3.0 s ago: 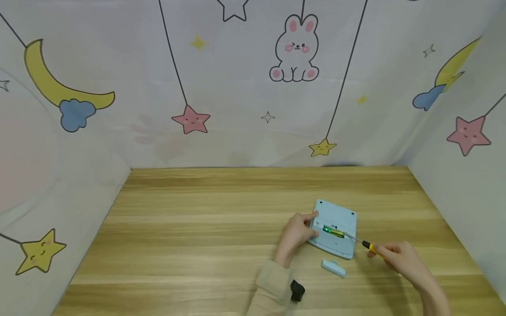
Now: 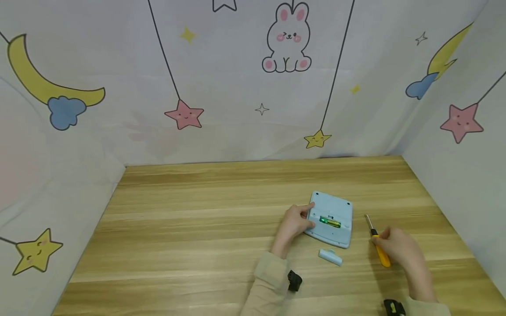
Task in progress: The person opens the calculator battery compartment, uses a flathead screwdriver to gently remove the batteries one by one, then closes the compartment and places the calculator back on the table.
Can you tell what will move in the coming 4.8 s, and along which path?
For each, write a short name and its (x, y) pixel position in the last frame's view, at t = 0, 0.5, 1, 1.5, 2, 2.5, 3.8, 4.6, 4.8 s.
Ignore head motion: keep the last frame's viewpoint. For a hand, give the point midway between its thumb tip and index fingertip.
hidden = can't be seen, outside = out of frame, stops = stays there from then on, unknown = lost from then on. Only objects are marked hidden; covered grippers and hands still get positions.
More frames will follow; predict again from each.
green and gold battery: (330, 222) (330, 222) (330, 222) (330, 222) (329, 221) (330, 221) (332, 222) (352, 222) (360, 220)
right hand: (370, 237) (358, 222) (328, 223) (330, 226) (330, 226) (330, 225) (327, 225) (347, 227) (354, 225)

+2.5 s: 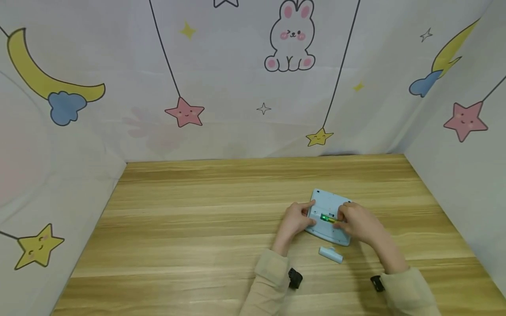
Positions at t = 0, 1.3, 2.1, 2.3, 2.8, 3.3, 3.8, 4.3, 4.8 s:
green and gold battery: (330, 219) (333, 220) (352, 220) (361, 218) (360, 224) (360, 229) stops
right hand: (331, 223) (328, 223) (348, 225) (355, 224) (356, 233) (356, 235) (356, 236) (358, 237) (339, 242)

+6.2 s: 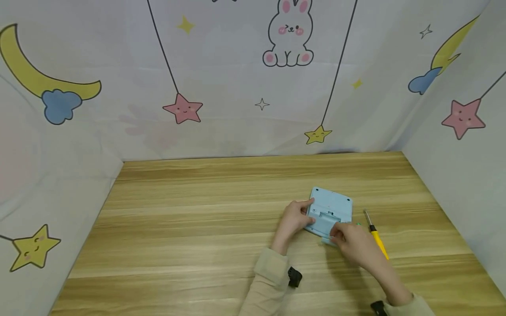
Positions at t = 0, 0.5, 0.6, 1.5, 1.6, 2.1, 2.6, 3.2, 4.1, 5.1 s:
light blue battery cover: (329, 241) (332, 224) (331, 221) (327, 215) (327, 215) (326, 216) (328, 216) (329, 217) (332, 214) hidden
left hand: (308, 209) (308, 209) (308, 208) (308, 208) (308, 208) (308, 208) (308, 209) (303, 205) (307, 205) (309, 198)
right hand: (325, 237) (327, 218) (327, 216) (323, 213) (322, 213) (322, 214) (328, 218) (341, 220) (346, 215) (350, 209)

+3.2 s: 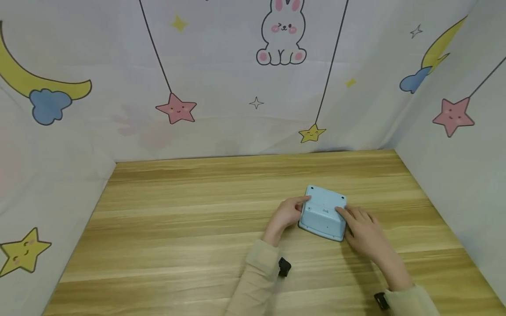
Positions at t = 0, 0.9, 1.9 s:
right hand: (335, 217) (341, 213) (344, 207)

